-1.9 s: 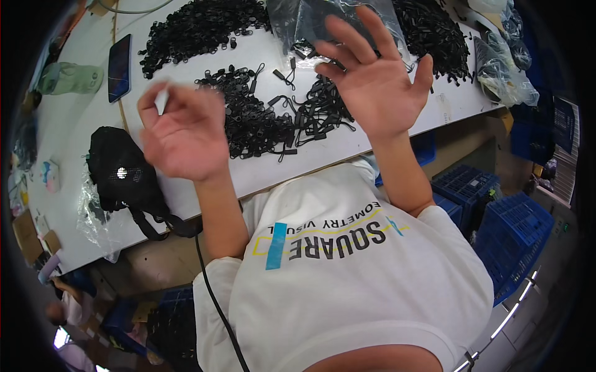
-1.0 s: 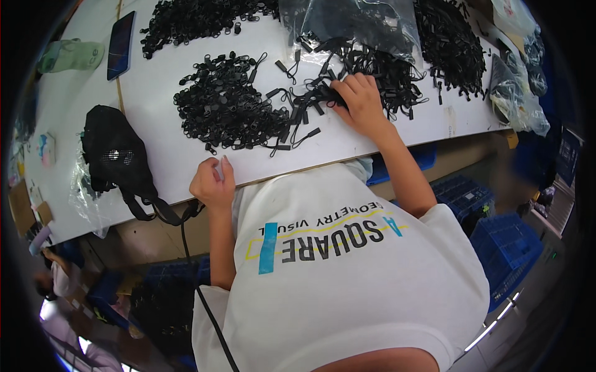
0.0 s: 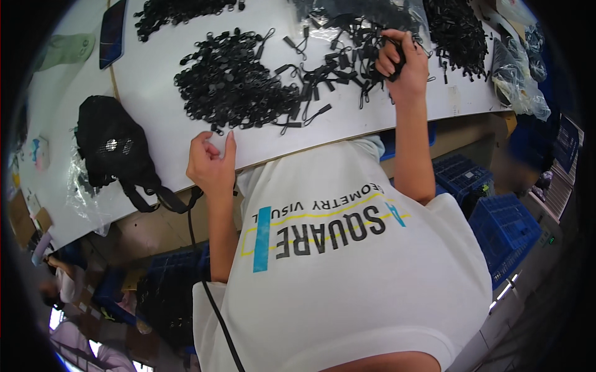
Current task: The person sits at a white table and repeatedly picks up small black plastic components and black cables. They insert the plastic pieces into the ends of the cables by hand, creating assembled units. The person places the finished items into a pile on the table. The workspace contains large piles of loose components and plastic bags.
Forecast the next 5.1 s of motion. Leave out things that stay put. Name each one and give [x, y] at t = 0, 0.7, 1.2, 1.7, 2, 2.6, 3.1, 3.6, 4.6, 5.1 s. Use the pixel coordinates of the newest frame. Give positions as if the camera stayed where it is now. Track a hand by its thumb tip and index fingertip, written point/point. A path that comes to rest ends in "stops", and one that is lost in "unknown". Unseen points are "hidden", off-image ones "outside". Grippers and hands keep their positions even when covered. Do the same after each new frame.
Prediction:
bunch of black cord zipper pulls: [396, 60] [396, 58] [328, 80] [326, 83] [316, 82] [319, 110] [317, 101] [314, 111] [317, 105] [315, 100]
small black zipper slider: [220, 132] [212, 133] [266, 96] [293, 78] [304, 92] [312, 106] [304, 89] [300, 99] hidden hidden
left hand: [229, 134]/[212, 135] [213, 139]/[206, 138] [254, 102]/[254, 96] [278, 88]/[281, 79] [282, 107]/[289, 97] [286, 114]/[299, 107] [291, 89]/[301, 105] [289, 95]/[288, 104] [289, 101]/[295, 90] [296, 102]/[303, 87]
right hand: [407, 35]/[385, 32] [380, 46]/[377, 55] [322, 85]/[320, 75] [323, 89]/[306, 76] [326, 101]/[301, 96] [317, 116]/[311, 115] [311, 99]/[304, 92] [316, 114]/[315, 105] [303, 108]/[302, 98] [319, 106]/[318, 98]

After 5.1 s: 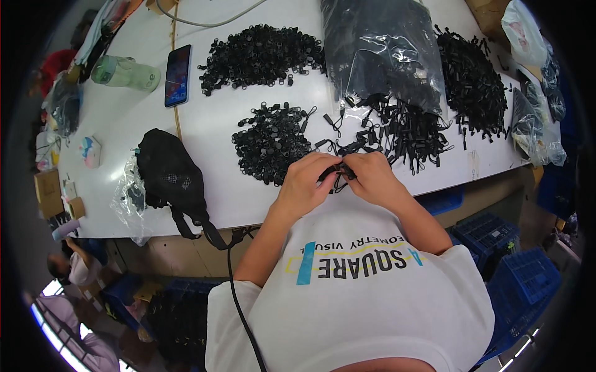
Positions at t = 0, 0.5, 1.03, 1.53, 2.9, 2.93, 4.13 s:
bunch of black cord zipper pulls: [346, 171] [342, 176] [344, 181] [343, 178] [340, 193] [340, 193] [464, 119]
small black zipper slider: hidden [329, 168] [330, 169] [330, 170] [326, 186] [325, 185] hidden
left hand: [329, 172]/[336, 161] [322, 166]/[320, 164] [326, 175]/[320, 156] [325, 170]/[320, 169] [331, 188]/[319, 182] [329, 183]/[317, 179] [276, 160]/[281, 153]
right hand: [349, 176]/[348, 169] [335, 179]/[344, 174] [337, 184]/[346, 179] [335, 182]/[343, 177] [330, 201]/[340, 195] [331, 200]/[341, 195] [479, 104]/[459, 96]

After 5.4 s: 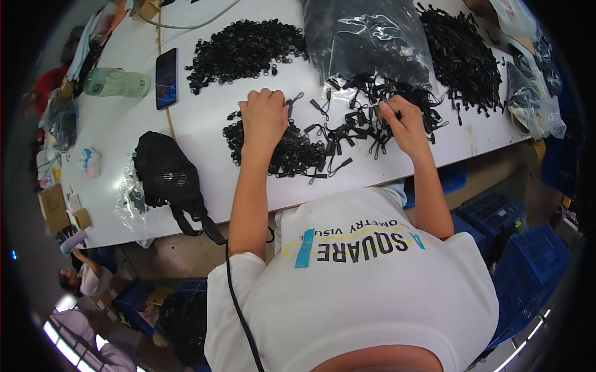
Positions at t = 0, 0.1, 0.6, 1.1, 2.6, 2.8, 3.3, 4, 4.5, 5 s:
bunch of black cord zipper pulls: [397, 114] [393, 111] [396, 117] [339, 152] [334, 151] [334, 149] [328, 152] [333, 157] [332, 164] [334, 181]
small black zipper slider: hidden hidden [294, 117] [310, 134] [317, 141] [315, 138] [322, 144] [321, 150] [322, 158] [324, 176]
left hand: [285, 107]/[280, 104] [284, 108]/[280, 105] [291, 118]/[289, 115] [309, 135]/[303, 135] [313, 134]/[317, 131] [311, 138]/[310, 132] [317, 148]/[320, 136] [316, 152]/[314, 148] [315, 159]/[313, 156] [317, 174]/[318, 171]
right hand: [381, 105]/[382, 112] [381, 102]/[386, 113] [379, 106]/[372, 119] [329, 143]/[337, 144] [326, 156]/[337, 152] [324, 154]/[329, 148] [335, 153]/[334, 151] [336, 160]/[341, 156] [336, 166]/[340, 164] [331, 183]/[336, 177]

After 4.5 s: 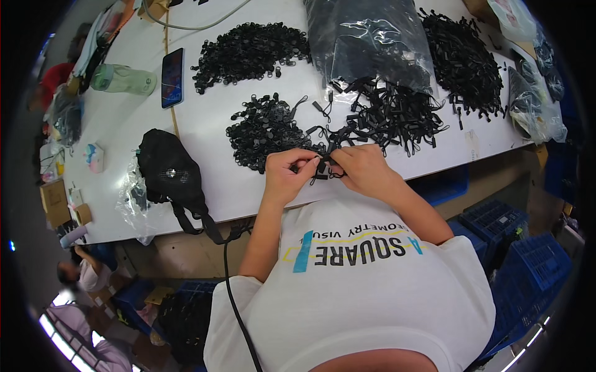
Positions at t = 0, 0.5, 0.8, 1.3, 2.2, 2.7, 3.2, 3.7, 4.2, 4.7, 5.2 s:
bunch of black cord zipper pulls: [332, 166] [334, 182] [331, 184] [334, 180] [335, 182] hidden hidden hidden hidden hidden hidden
small black zipper slider: [323, 159] [324, 176] [323, 178] [321, 167] [323, 173] hidden hidden hidden hidden hidden hidden
small black zipper slider: hidden hidden hidden hidden hidden hidden hidden hidden [330, 122] [324, 129] [323, 136]
left hand: [316, 160]/[315, 157] [318, 174]/[318, 171] [313, 185]/[314, 179] [317, 162]/[312, 162] [295, 155]/[288, 165] [345, 130]/[342, 117] [338, 128]/[338, 118] [327, 129]/[325, 123] [328, 124]/[329, 122] [323, 128]/[321, 124] [322, 138]/[318, 137]
right hand: [337, 167]/[341, 166] [331, 184]/[337, 177] [330, 189]/[336, 179] [325, 185]/[337, 184] [324, 183]/[338, 178] [435, 109]/[425, 96] [397, 126]/[391, 138] [371, 107]/[377, 102] [425, 90]/[425, 92] [396, 116]/[394, 122] [337, 153]/[340, 145]

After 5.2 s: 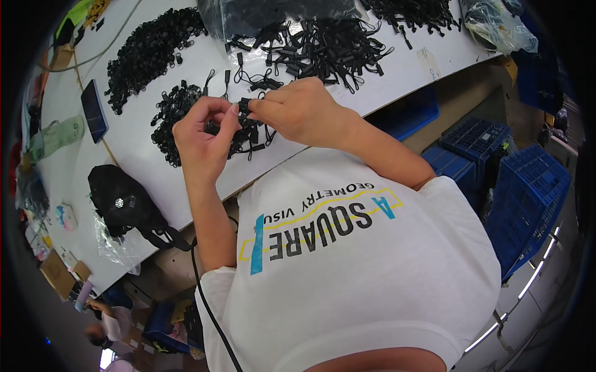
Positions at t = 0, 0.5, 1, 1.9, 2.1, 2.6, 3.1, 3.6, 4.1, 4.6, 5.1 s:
black cord zipper pull: [253, 108] [260, 137] [255, 139] [266, 138] [262, 136] [266, 130] [268, 125] [268, 129] [274, 130] [265, 142] [360, 16]
small black zipper slider: [237, 106] [251, 133] [248, 132] [252, 134] [252, 127] [259, 128] [262, 120] [260, 128] [266, 128] hidden hidden
left hand: [235, 109]/[231, 109] [249, 133]/[245, 139] [242, 128]/[244, 135] [248, 130]/[256, 120] [247, 130]/[251, 119] [255, 134]/[258, 122] [255, 123]/[254, 115] [252, 130]/[251, 127] [264, 129]/[254, 128] [259, 140]/[252, 145] [210, 148]/[211, 154]
right hand: [259, 118]/[259, 108] [275, 143]/[274, 137] [264, 142]/[268, 136] [260, 148]/[266, 137] [258, 146]/[269, 136] [270, 134]/[278, 128] [273, 127]/[280, 121] [272, 134]/[282, 129] [269, 138]/[281, 133] [271, 150]/[285, 142] [370, 24]/[350, 29]

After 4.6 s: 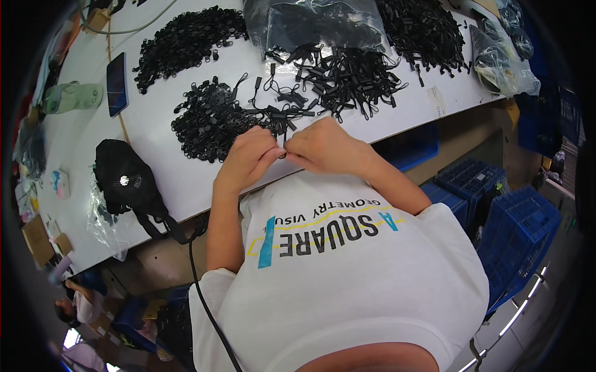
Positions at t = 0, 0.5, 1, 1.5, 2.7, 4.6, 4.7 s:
black cord zipper pull: [284, 150] [386, 52] hidden hidden hidden hidden hidden
black cord zipper pull: hidden hidden hidden [299, 112] [293, 123] [279, 142] [279, 142]
left hand: [279, 146]/[271, 150] [231, 145]/[229, 152] [238, 129]/[235, 133] [252, 130]/[243, 118] [249, 130]/[250, 122] [267, 136]/[269, 143] [265, 134]/[267, 140]
right hand: [288, 158]/[302, 153] [393, 60]/[376, 61] [456, 32]/[452, 19] [301, 113]/[294, 123] [298, 129]/[300, 123] [278, 153]/[287, 144] [278, 153]/[287, 144]

